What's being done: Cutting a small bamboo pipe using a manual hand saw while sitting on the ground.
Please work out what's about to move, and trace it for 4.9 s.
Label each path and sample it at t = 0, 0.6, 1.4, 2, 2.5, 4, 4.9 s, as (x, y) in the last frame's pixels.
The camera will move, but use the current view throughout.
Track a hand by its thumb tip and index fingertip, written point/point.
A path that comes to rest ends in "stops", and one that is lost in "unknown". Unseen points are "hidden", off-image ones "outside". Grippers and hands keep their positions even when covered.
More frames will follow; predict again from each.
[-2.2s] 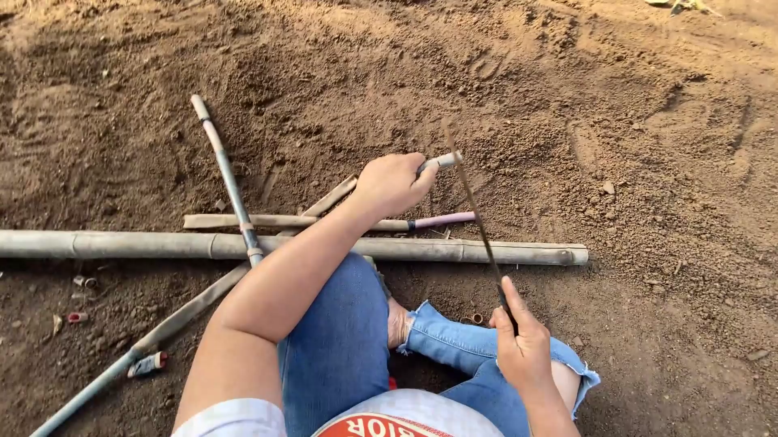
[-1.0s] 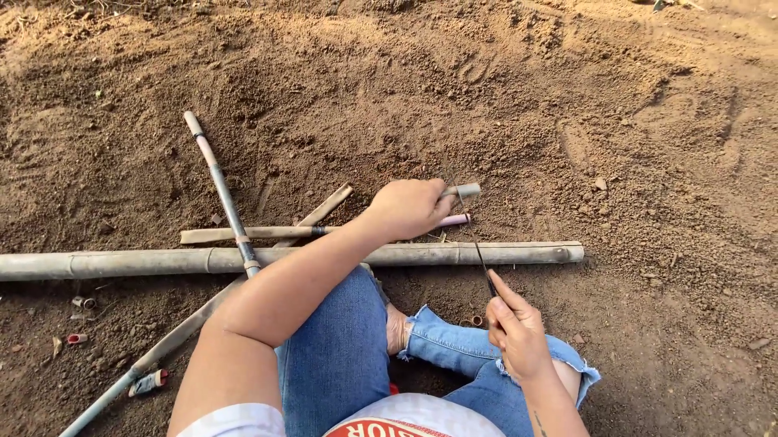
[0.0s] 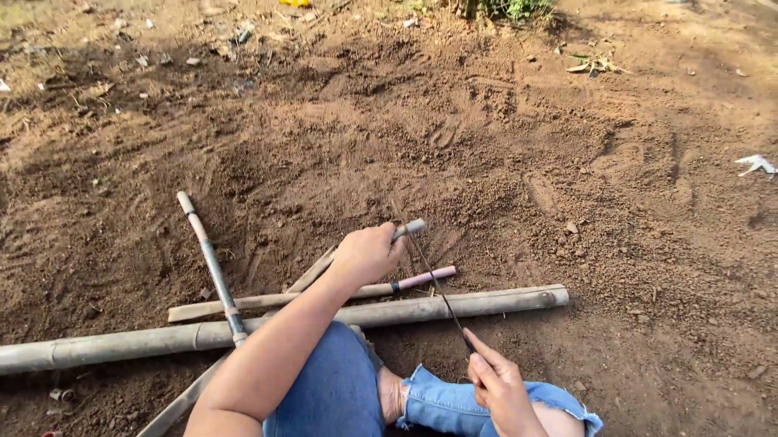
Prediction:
hacksaw blade with black handle: (435, 282) (433, 276) (439, 292) (438, 292) (437, 294) (448, 292) (444, 292)
small grey bamboo pipe: (404, 231) (409, 232) (405, 234) (402, 223) (402, 229) (417, 249) (425, 251)
left hand: (400, 239)/(387, 245) (406, 243)/(389, 246) (402, 240)/(388, 250) (401, 232)/(384, 241) (400, 238)/(387, 249) (414, 262)/(408, 270) (418, 258)/(405, 273)

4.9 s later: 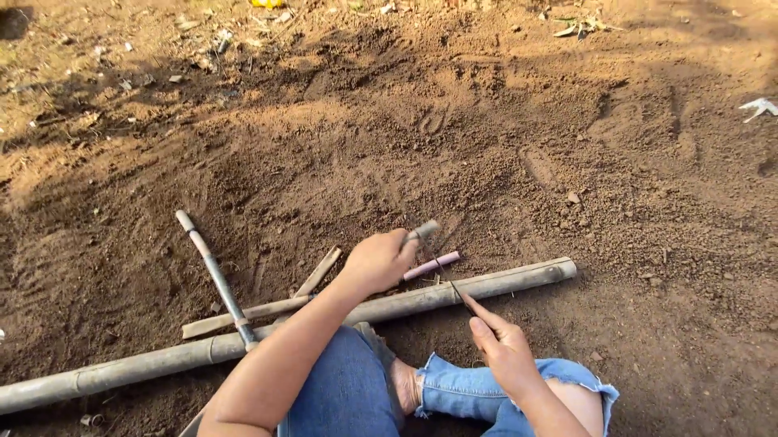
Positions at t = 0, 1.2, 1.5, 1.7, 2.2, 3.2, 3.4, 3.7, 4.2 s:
hacksaw blade with black handle: (442, 272) (438, 267) (437, 271) (437, 273) (433, 279) (431, 243) (424, 247) (420, 248) (419, 240)
left hand: (412, 241)/(402, 257) (417, 255)/(402, 257) (411, 255)/(396, 260) (410, 253)/(394, 260) (402, 255)/(389, 253) (419, 249)/(402, 253) (404, 245)/(396, 247) (406, 254)/(391, 258) (410, 256)/(394, 258)
right hand: (474, 323)/(464, 297) (469, 320)/(459, 295) (465, 319)/(455, 296) (462, 319)/(455, 294) (457, 323)/(448, 295) (466, 330)/(464, 285) (462, 337)/(459, 291) (459, 334)/(457, 290) (458, 330)/(456, 286)

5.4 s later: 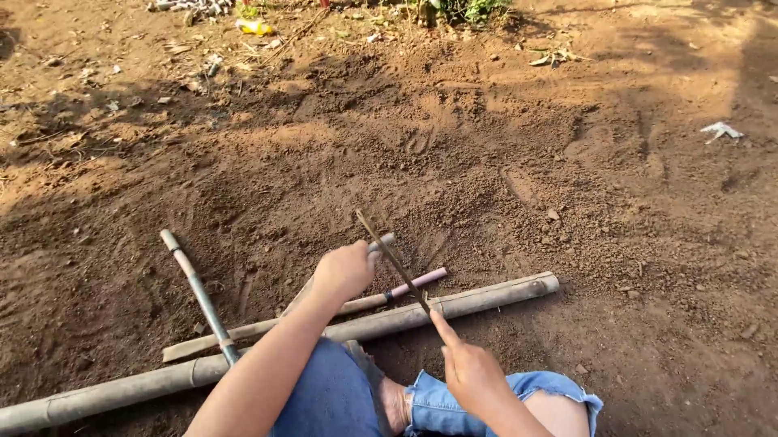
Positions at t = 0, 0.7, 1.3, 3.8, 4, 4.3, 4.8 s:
hacksaw blade with black handle: (396, 263) (404, 259) (400, 258) (426, 305) (424, 305) (425, 304) (423, 286)
small grey bamboo pipe: (377, 245) (400, 261) (402, 270) (412, 272) (407, 268) (405, 264) (415, 263)
left hand: (372, 251)/(361, 263) (389, 275)/(394, 266) (395, 278)/(377, 280) (408, 268)/(393, 288) (405, 266)/(389, 287) (405, 260)/(388, 288) (420, 264)/(400, 279)

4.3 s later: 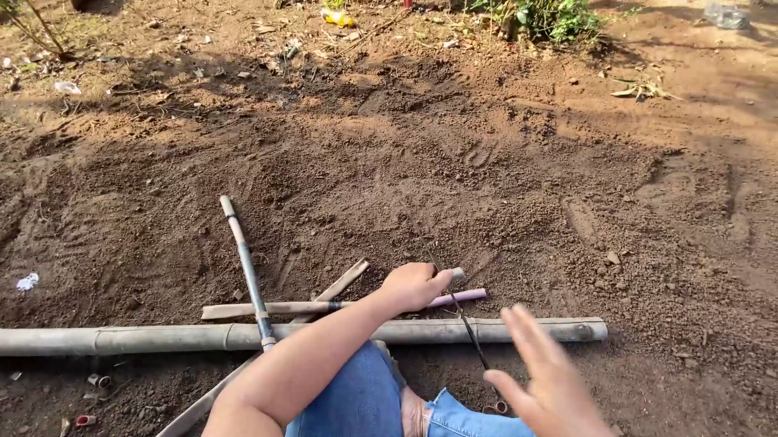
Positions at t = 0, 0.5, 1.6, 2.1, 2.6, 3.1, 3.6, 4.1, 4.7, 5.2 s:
hacksaw blade with black handle: (463, 319) (463, 300) (468, 310) (464, 308) (455, 303) (445, 286) (455, 291) (455, 285) (459, 308) (460, 302)
small grey bamboo pipe: (449, 276) (459, 276) (434, 248) (426, 240) (418, 242) (428, 250) (437, 251) (434, 249) (432, 247) (428, 244)
left hand: (451, 272)/(427, 296) (466, 279)/(440, 289) (426, 251)/(415, 263) (423, 250)/(410, 259) (417, 255)/(404, 264) (420, 261)/(409, 268) (429, 266)/(417, 270) (428, 260)/(413, 268) (424, 251)/(413, 262) (426, 253)/(412, 267)
right hand: (491, 373)/(503, 312) (475, 356)/(477, 321) (503, 387)/(494, 353) (502, 382)/(491, 352) (487, 372)/(476, 343) (480, 366)/(471, 338) (485, 364)/(478, 336) (495, 374)/(483, 345) (492, 383)/(486, 350) (489, 368)/(482, 338)

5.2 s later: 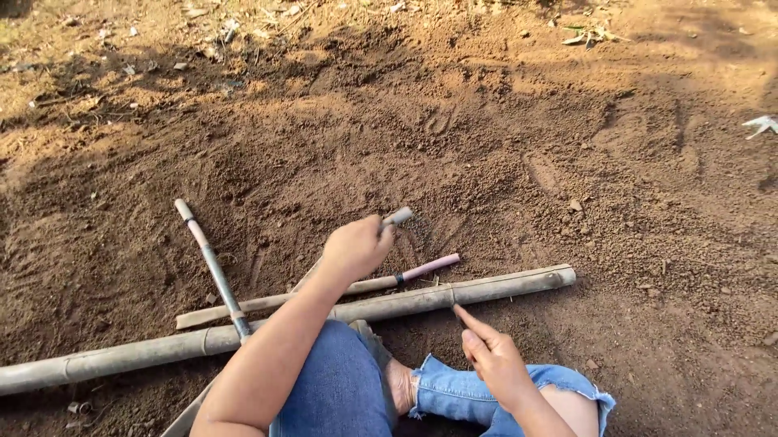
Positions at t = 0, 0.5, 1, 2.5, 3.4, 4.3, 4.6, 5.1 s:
hacksaw blade with black handle: (432, 273) (419, 262) (417, 264) (451, 241) (402, 244) (403, 243) (412, 228) (404, 247)
small grey bamboo pipe: (393, 220) (389, 217) (387, 219) (373, 208) (383, 223) (391, 231) (412, 237) (389, 233)
left hand: (391, 229)/(380, 245) (384, 226)/(373, 240) (381, 225)/(373, 241) (370, 218)/(360, 222) (378, 228)/(366, 235) (387, 236)/(377, 244) (404, 247)/(390, 252) (387, 235)/(373, 244)
right hand: (464, 332)/(456, 305) (465, 339)/(454, 313) (464, 342)/(453, 316) (480, 336)/(469, 307) (445, 332)/(437, 288) (440, 334)/(440, 282) (444, 326)/(443, 271) (436, 342)/(439, 285)

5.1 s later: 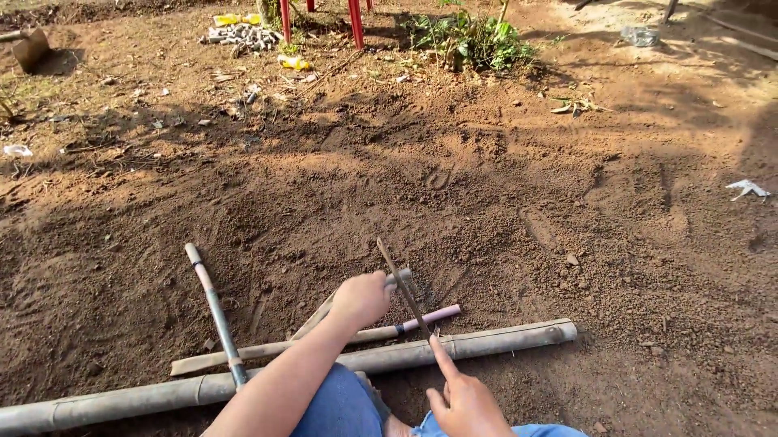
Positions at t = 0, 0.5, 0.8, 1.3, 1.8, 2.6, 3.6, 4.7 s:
hacksaw blade with black handle: (407, 293) (411, 286) (412, 290) (410, 290) (409, 276) (411, 296) (426, 286) (422, 283)
small grey bamboo pipe: (394, 279) (400, 274) (400, 276) (398, 278) (398, 267) (401, 285) (430, 308) (413, 279)
left hand: (391, 280)/(378, 289) (393, 284)/(381, 290) (394, 285)/(382, 290) (392, 282)/(381, 288) (394, 284)/(388, 289) (393, 284)/(382, 290) (412, 315)/(402, 316) (410, 293)/(397, 298)
right hand: (437, 391)/(440, 332) (438, 391)/(441, 332) (442, 397)/(443, 337) (441, 390)/(441, 335) (436, 386)/(437, 330) (440, 396)/(443, 338) (448, 385)/(451, 328) (452, 388)/(453, 328)

